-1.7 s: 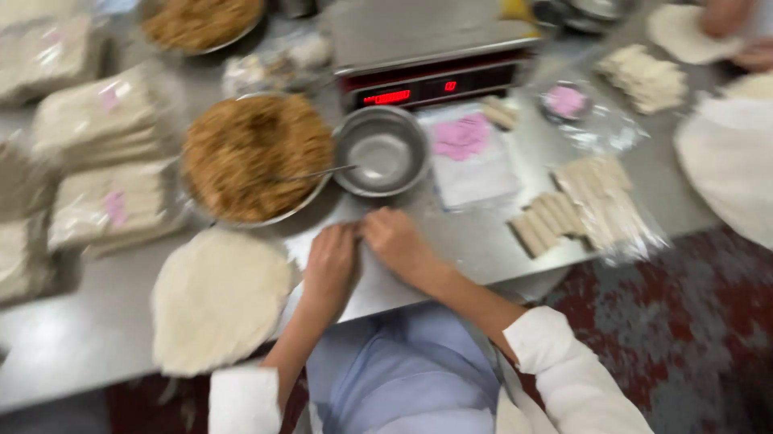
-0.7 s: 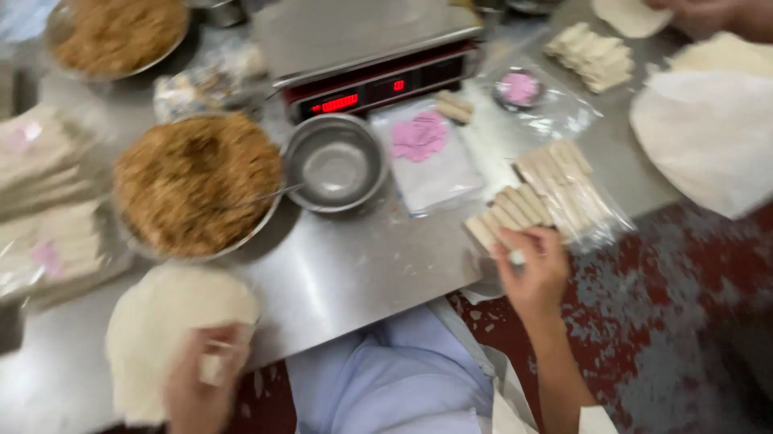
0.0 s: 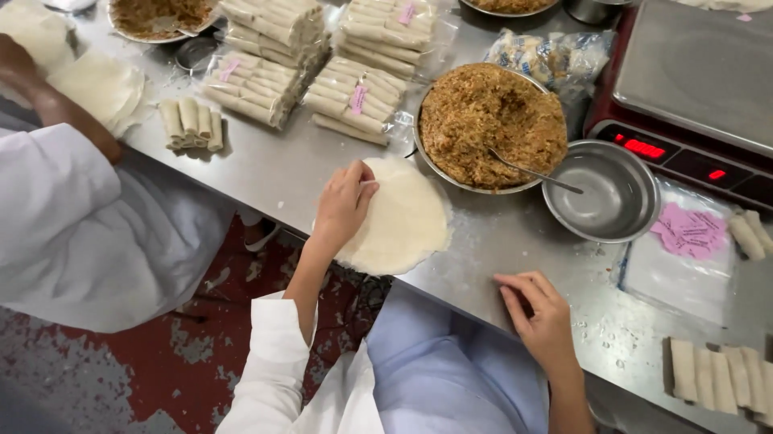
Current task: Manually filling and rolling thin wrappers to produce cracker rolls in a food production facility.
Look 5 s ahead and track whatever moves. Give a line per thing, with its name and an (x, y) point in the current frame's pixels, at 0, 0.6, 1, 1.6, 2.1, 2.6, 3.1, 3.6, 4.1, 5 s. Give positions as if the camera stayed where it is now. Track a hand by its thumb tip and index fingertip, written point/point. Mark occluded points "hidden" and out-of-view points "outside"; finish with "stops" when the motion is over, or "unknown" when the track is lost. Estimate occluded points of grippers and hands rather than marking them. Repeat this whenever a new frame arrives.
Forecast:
thin wrapper / filled roll: (389, 211) (537, 270) (530, 244) (512, 272) (505, 275) (513, 268) stops
metal fork: (535, 172) (535, 172) (535, 172) (535, 172) (535, 172) (521, 165) (537, 139) (553, 146) (548, 159) (558, 298)
portion of brown filling: hidden hidden hidden hidden hidden hidden hidden (499, 132) (498, 141) (510, 279)
left hand: (373, 183)/(367, 185) (502, 271)/(504, 239) (507, 281)/(502, 283) (498, 317)/(501, 294) (493, 260)/(498, 234) (489, 259)/(485, 247) (489, 258)/(475, 259) (488, 262)/(487, 250) (488, 261)/(481, 257) (491, 315)/(486, 312)
right hand: (505, 290)/(495, 279) (556, 262)/(560, 259) (568, 281)/(559, 275) (578, 244)/(581, 227) (491, 255)/(496, 220) (529, 175)/(536, 166) (547, 145)/(548, 154) (569, 146)/(574, 151) (560, 162)/(565, 161) (579, 306)/(578, 299)

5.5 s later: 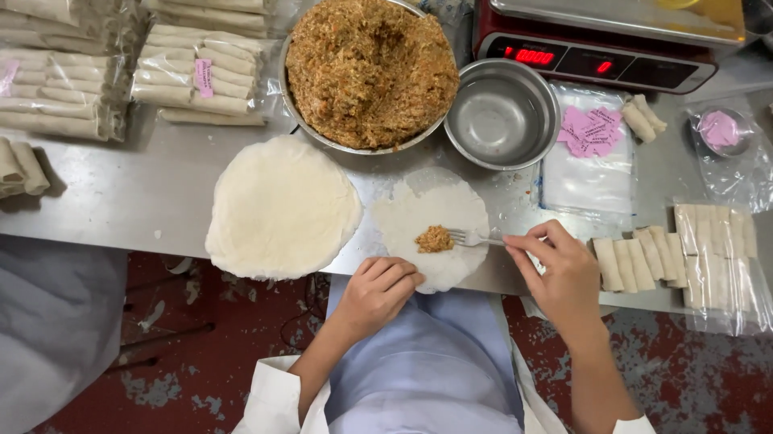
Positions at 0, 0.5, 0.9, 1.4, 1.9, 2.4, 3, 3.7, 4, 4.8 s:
metal fork: (483, 240) (467, 246) (467, 237) (471, 216) (471, 231) (406, 98) (436, 102) stops
left hand: (422, 280)/(419, 283) (421, 279)/(418, 283) (420, 278)/(418, 282) (419, 280)/(419, 281) (420, 282)/(424, 280) (425, 245)/(416, 246) (428, 248)/(426, 236) (426, 236)/(425, 232) (429, 246)/(430, 229) (391, 225)/(385, 226)
right hand: (510, 247)/(505, 243) (488, 253)/(484, 251) (495, 245)/(491, 242) (500, 227)/(499, 227) (493, 228)/(492, 227) (425, 89)/(425, 89) (441, 252)/(441, 237) (456, 225)/(453, 217) (460, 233)/(458, 230) (476, 237)/(464, 216)

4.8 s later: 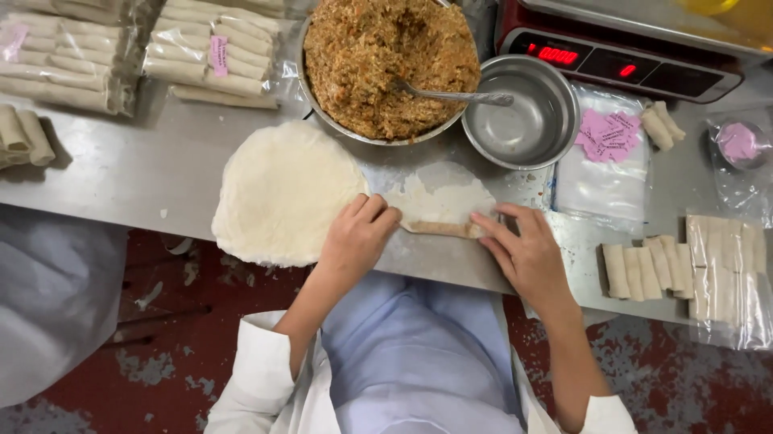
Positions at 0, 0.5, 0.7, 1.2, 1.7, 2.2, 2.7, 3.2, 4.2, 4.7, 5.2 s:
thin wrapper / filled roll: (440, 212) (441, 206) (440, 206) (438, 201) (441, 199) (442, 194) (446, 189) (445, 179) (419, 253) (456, 270) (478, 285)
left hand: (399, 219)/(393, 220) (441, 233)/(434, 231) (434, 238)/(433, 230) (437, 233)/(437, 226) (440, 209)/(440, 207) (433, 203)/(430, 203) (429, 195)/(429, 194) (433, 182)/(430, 187) (427, 261)/(429, 225) (459, 274)/(470, 265) (486, 290)/(493, 301)
right hand: (484, 237)/(474, 215) (454, 236)/(469, 207) (464, 224)/(468, 217) (454, 232)/(452, 222) (444, 220)/(449, 215) (457, 206)/(450, 202) (453, 201)/(447, 190) (454, 181)/(448, 176) (429, 262)/(428, 253) (473, 283)/(490, 269) (492, 296)/(488, 290)

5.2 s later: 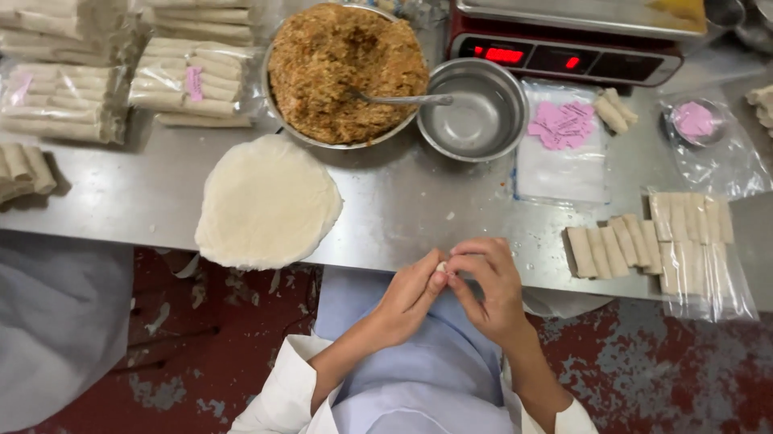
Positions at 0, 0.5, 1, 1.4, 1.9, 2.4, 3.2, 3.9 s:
thin wrapper / filled roll: (442, 268) (451, 274) (512, 294) (580, 285) (573, 263) (498, 265) (394, 265) (495, 233)
clear plastic bag of rolls: (696, 251) (696, 251) (696, 251) (696, 251) (696, 251) (756, 246) (417, 229) (419, 239)
left hand: (443, 268)/(454, 280) (453, 277)/(466, 284) (500, 278)/(517, 275) (562, 301)/(576, 274) (562, 260)/(567, 255) (493, 266)/(493, 253) (407, 276)/(396, 258) (456, 204)/(448, 196)
right hand: (448, 273)/(445, 268) (454, 279)/(453, 274) (482, 308)/(497, 279) (556, 292)/(568, 285) (659, 311)/(669, 309) outside (488, 262)/(491, 249) (484, 235)/(490, 226)

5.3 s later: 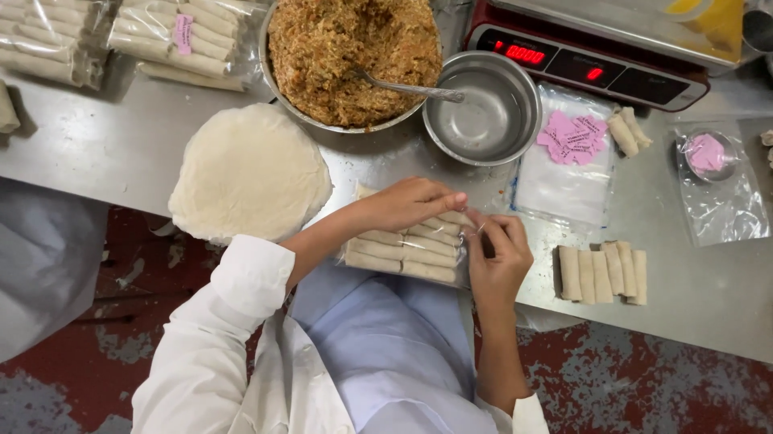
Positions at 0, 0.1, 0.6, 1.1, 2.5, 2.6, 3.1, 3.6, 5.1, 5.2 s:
thin wrapper / filled roll: (454, 217) (447, 217) (434, 205) (434, 205) hidden hidden hidden hidden hidden hidden
clear plastic bag of rolls: (407, 241) (407, 242) (414, 239) (411, 235) (578, 148) (635, 37) outside outside (407, 219) (407, 219)
left hand: (465, 195)/(463, 216) (468, 195)/(465, 214) (430, 211)/(441, 191) (387, 227)/(380, 178) (359, 201)/(367, 180) (360, 200)/(366, 180) (367, 202)/(373, 184) (370, 205)/(374, 190) (339, 216)/(348, 204) (338, 218)/(345, 205)
right hand: (465, 224)/(468, 216) (465, 232)/(464, 210) (488, 238)/(473, 210) (498, 242)/(501, 203) (623, 81)/(627, 85) outside (577, 40)/(598, 17) (607, 22)/(607, 28) (508, 237)/(474, 239) (566, 200)/(549, 199)

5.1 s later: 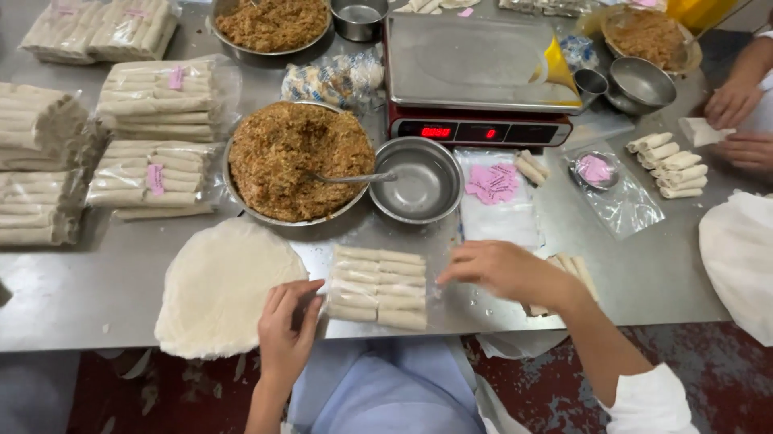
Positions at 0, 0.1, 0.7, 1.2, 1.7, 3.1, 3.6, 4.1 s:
clear plastic bag of rolls: (378, 287) (378, 287) (378, 287) (378, 287) (373, 281) (380, 289) (372, 285) (267, 245)
pink paper label: hidden hidden (500, 183) (463, 286) (454, 305) (390, 283) (381, 274) (242, 255)
left hand: (318, 298)/(323, 285) (317, 300)/(320, 286) (335, 295)/(341, 284) (452, 290)/(447, 275) (448, 297)/(439, 294) (393, 309)/(389, 266) (398, 329)/(378, 273) (218, 283)/(227, 259)
right hand: (464, 276)/(438, 286) (501, 233)/(488, 236) (496, 183)/(498, 182) (468, 286)/(473, 294) (458, 310)/(469, 298) (440, 256)/(389, 272) (443, 286)/(437, 271) (221, 205)/(218, 217)

